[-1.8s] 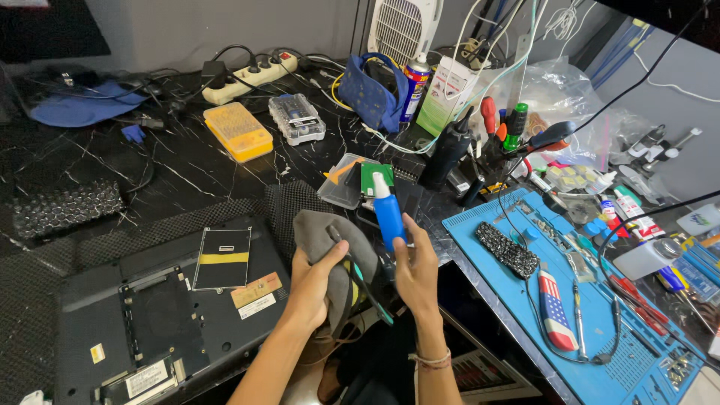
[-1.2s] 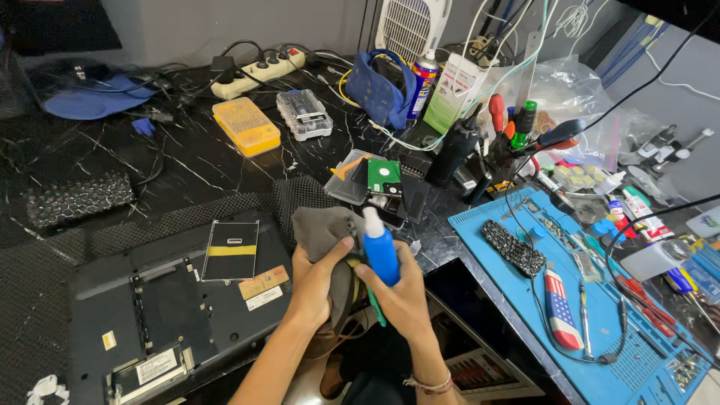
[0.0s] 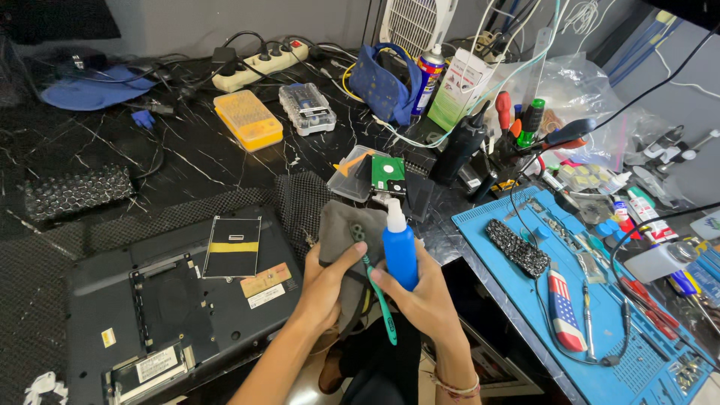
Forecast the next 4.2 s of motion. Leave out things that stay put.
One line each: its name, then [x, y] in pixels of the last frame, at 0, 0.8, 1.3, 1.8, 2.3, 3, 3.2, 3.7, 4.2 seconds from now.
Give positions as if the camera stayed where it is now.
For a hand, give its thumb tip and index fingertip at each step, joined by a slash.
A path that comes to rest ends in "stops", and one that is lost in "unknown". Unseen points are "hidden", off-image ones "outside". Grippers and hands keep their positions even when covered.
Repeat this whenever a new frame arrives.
blue spray bottle: [399, 250] [416, 275] [387, 276] [386, 272] [441, 251] [442, 229] stops
gray microfiber cloth: [349, 250] [354, 259] [349, 252] [350, 255] [358, 256] [396, 246] [393, 243] [357, 255] [325, 264]
green and black toothbrush: [375, 283] [367, 288] [366, 283] [364, 286] [359, 285] [397, 272] [399, 266] [406, 275] [394, 272]
left hand: [363, 245]/[361, 235] [366, 257]/[358, 247] [366, 253]/[360, 237] [366, 257]/[362, 243] [369, 247]/[354, 224] [404, 244]/[395, 224] [400, 239]/[389, 221] [335, 244]/[336, 247] [311, 267]/[311, 256]
right hand: [371, 269]/[383, 267] [427, 259]/[415, 219] [372, 279]/[376, 242] [371, 274]/[379, 237] [434, 245]/[465, 214] [429, 233]/[462, 211] [434, 261]/[435, 269] [408, 294]/[408, 270] [393, 288]/[399, 274]

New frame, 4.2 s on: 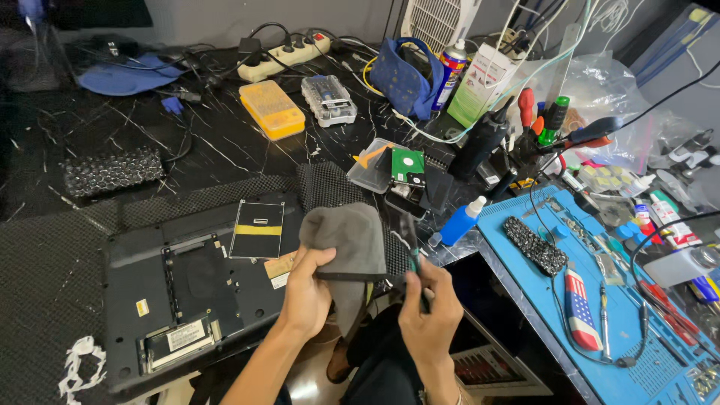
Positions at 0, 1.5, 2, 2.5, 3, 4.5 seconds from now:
gray microfiber cloth: [344, 250] [349, 252] [292, 250] [103, 367] outside outside
green and black toothbrush: [413, 261] [409, 169] [346, 123] [74, 253] outside outside
left hand: [330, 252]/[331, 241] [361, 280]/[356, 251] [265, 251]/[274, 241] [82, 334]/[61, 337] outside outside
right hand: [411, 276]/[417, 263] [400, 182]/[392, 177] [336, 137]/[328, 133] [102, 324]/[92, 281] outside outside

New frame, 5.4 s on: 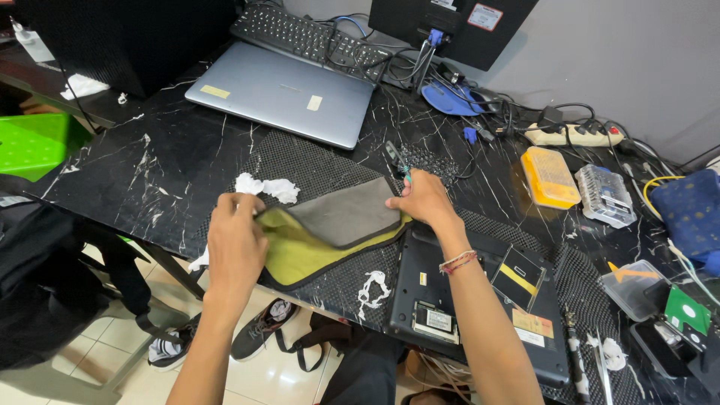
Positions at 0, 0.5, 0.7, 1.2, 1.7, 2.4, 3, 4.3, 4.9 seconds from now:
gray microfiber cloth: [332, 225] [343, 224] [338, 222] [347, 222] [300, 237] [341, 243] [337, 234] [344, 242] [344, 235]
green and black toothbrush: [405, 175] [404, 180] [398, 184] [388, 152] [344, 194] [380, 194] [343, 245] [333, 259] [335, 249]
left hand: [247, 230]/[258, 211] [285, 244]/[303, 239] [341, 265]/[335, 246] [343, 213]/[343, 222] [273, 231]/[260, 209] [319, 248]/[305, 222] [326, 259]/[319, 225] [307, 210]/[330, 219] [304, 230]/[329, 217]
right hand: [392, 207]/[408, 195] [394, 203]/[408, 200] [387, 208]/[402, 201] [380, 186]/[386, 179] [332, 227]/[346, 219] [369, 200]/[383, 213] [361, 263]/[350, 249] [344, 275]/[334, 257] [350, 273]/[338, 247]

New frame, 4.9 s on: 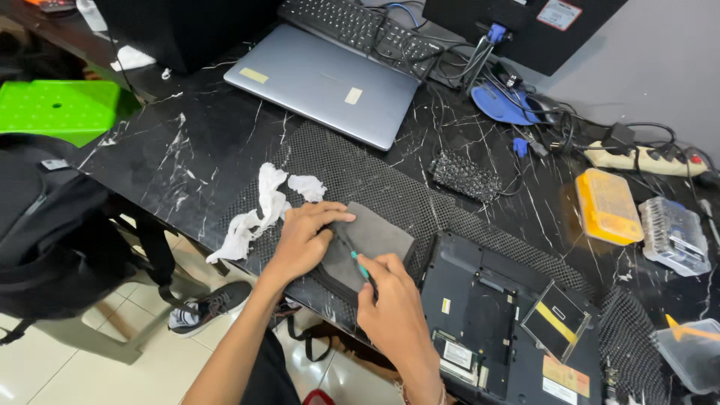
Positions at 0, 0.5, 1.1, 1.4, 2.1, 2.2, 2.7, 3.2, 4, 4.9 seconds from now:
green and black toothbrush: [356, 258] [352, 266] [368, 267] [415, 281] [488, 266] [479, 267] [495, 263] [519, 283] [578, 330] [576, 331]
hard drive caddy with yellow tape: [556, 322] [556, 322] [556, 322] [556, 322] [556, 322] [556, 322] [556, 322] [556, 322] [555, 305] [519, 310]
left hand: [326, 232]/[354, 221] [325, 234]/[355, 217] [326, 234]/[358, 220] [374, 231]/[394, 216] [464, 197]/[488, 224] [464, 196]/[488, 224] [463, 194]/[488, 222] [482, 215]/[497, 234] [536, 289]/[516, 297] [511, 284]/[521, 295]
right hand: [368, 286]/[359, 255] [373, 298]/[357, 268] [389, 296]/[370, 267] [432, 299]/[413, 272] [512, 302]/[492, 267] [506, 302]/[483, 268] [518, 296]/[498, 265] [543, 310]/[519, 278] [591, 363]/[582, 326] [606, 362]/[581, 331]

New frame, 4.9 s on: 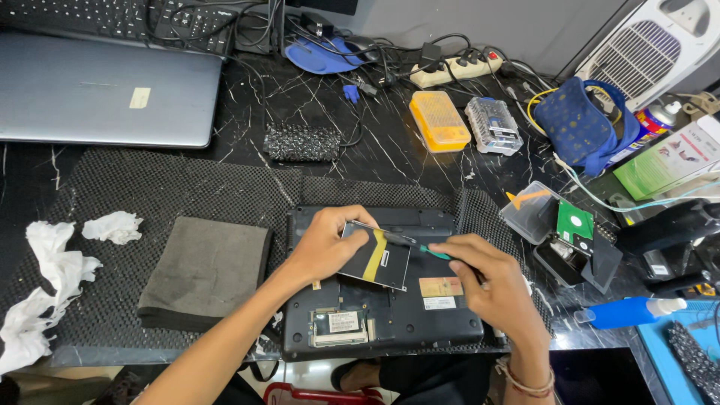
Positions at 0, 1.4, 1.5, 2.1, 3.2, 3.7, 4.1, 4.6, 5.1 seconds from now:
green and black toothbrush: [428, 250] [425, 259] [410, 266] [425, 260] [382, 252] [396, 232] [408, 249] [423, 243] [392, 244]
hard drive caddy with yellow tape: [376, 255] [361, 237] [363, 237] [374, 233] [374, 212] [368, 208] [373, 214] [369, 222] [324, 219]
left hand: [363, 234]/[376, 239] [366, 217]/[364, 221] [368, 217]/[366, 222] [370, 215]/[372, 212] [360, 200]/[374, 212] [339, 186]/[382, 200] [358, 194]/[382, 203] [363, 201]/[379, 212] [311, 190]/[341, 204]
right hand: [457, 264]/[431, 248] [446, 269]/[423, 259] [436, 273]/[413, 262] [454, 270]/[430, 263] [409, 267]/[385, 251] [432, 251]/[399, 241] [448, 256]/[420, 255] [451, 256]/[426, 242] [411, 264]/[396, 242]

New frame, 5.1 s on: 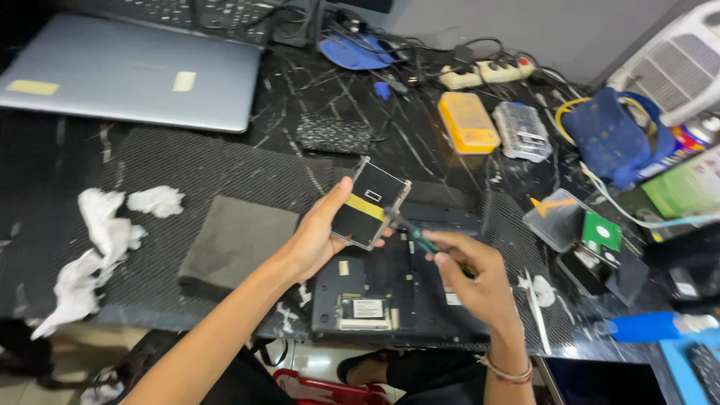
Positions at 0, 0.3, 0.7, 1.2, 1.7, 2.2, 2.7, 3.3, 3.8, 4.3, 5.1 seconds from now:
green and black toothbrush: [421, 239] [296, 246] [276, 250] [255, 272] [262, 272] [251, 279] [291, 257] [320, 247] [336, 262] [373, 257] [389, 249]
hard drive caddy with yellow tape: [368, 205] [210, 197] [205, 214] [193, 212] [191, 204] [211, 216] [211, 220] [264, 211] [309, 221] [318, 226] [341, 232]
left hand: [349, 179]/[375, 195] [184, 186]/[224, 180] [172, 191]/[207, 193] [154, 186]/[212, 188] [138, 177]/[214, 175] [173, 185]/[235, 195] [182, 194]/[235, 187] [237, 187]/[267, 207] [257, 192]/[341, 198] [278, 201]/[336, 199] [318, 208]/[342, 227]
right hand: [437, 259]/[425, 236] [321, 264]/[305, 241] [309, 266]/[288, 249] [297, 287]/[269, 268] [291, 281]/[273, 268] [294, 298]/[263, 272] [317, 272]/[296, 254] [364, 254]/[325, 244] [379, 265]/[348, 256] [415, 267]/[386, 250] [434, 255]/[400, 243]

